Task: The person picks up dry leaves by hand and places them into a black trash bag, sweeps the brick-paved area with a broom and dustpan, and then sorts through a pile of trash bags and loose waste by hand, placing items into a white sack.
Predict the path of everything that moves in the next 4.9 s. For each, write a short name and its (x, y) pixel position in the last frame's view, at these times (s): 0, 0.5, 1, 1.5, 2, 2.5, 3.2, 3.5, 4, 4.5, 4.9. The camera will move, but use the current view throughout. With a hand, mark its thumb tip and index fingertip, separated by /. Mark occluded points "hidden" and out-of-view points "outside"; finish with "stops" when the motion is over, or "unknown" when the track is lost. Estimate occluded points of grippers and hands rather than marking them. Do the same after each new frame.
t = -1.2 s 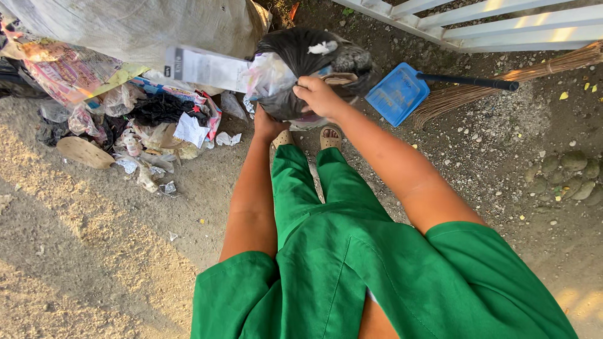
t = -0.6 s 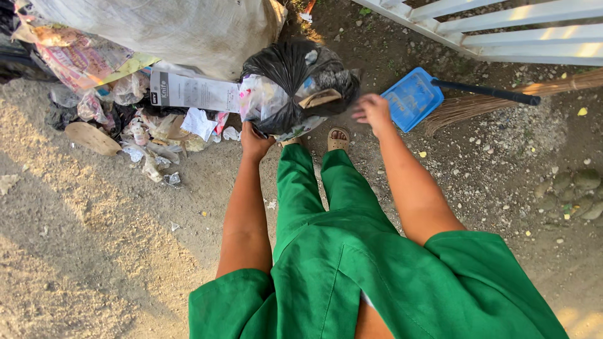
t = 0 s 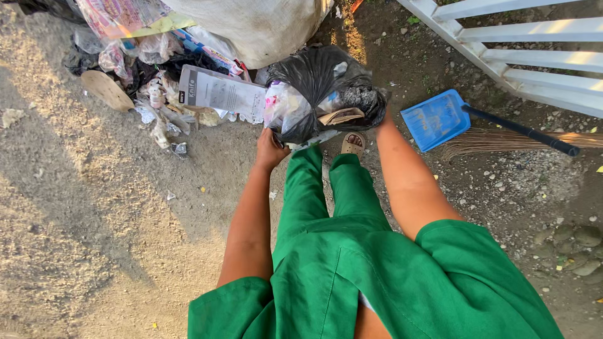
black trash bag stuffed with waste and packaging: (320, 94) (345, 96) (336, 106) (327, 115) (363, 105) (362, 108) (385, 55) (401, 30) (419, 0) outside outside
white and purple printed plastic sack: (311, 140) (326, 135) (314, 145) (310, 144) (348, 107) (352, 103) (380, 53) (384, 49) (387, 27) (400, 13) (408, 22)
left hand: (289, 146)/(278, 129) (304, 136)/(296, 110) (299, 152)/(290, 125) (288, 153)/(273, 126) (309, 143)/(303, 107) (316, 130)/(309, 97) (317, 69)/(310, 34) (340, 43)/(331, 33) (343, 9)/(343, 6) (359, 10)/(358, 4) (333, 48)/(327, 37)
right hand: (366, 93)/(362, 92) (383, 102)/(381, 95) (382, 106)/(383, 104) (378, 123)/(381, 122) (403, 114)/(405, 116) (395, 122)/(410, 125) (465, 70)/(461, 87) (444, 50)/(449, 58) (470, 28)/(470, 39) (443, 1)/outside (353, 23)/(363, 18)

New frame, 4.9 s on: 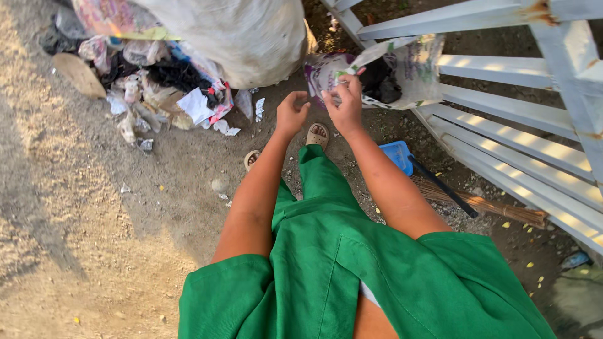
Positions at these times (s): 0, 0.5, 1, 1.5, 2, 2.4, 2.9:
translucent white plastic bag: hidden (204, 52) (204, 52) (204, 52) (182, 47) (180, 94) (183, 93)
left hand: (308, 104)/(305, 94) (216, 137)/(215, 131) (169, 124)/(170, 118) (174, 92)/(171, 82) (171, 79)/(163, 61) (157, 81)/(158, 72) (165, 83)/(164, 70)
right hand: (325, 95)/(333, 93) (232, 133)/(231, 122) (207, 104)/(207, 89) (211, 73)/(206, 62) (188, 67)/(186, 54) (190, 85)/(183, 66) (191, 84)/(187, 81)

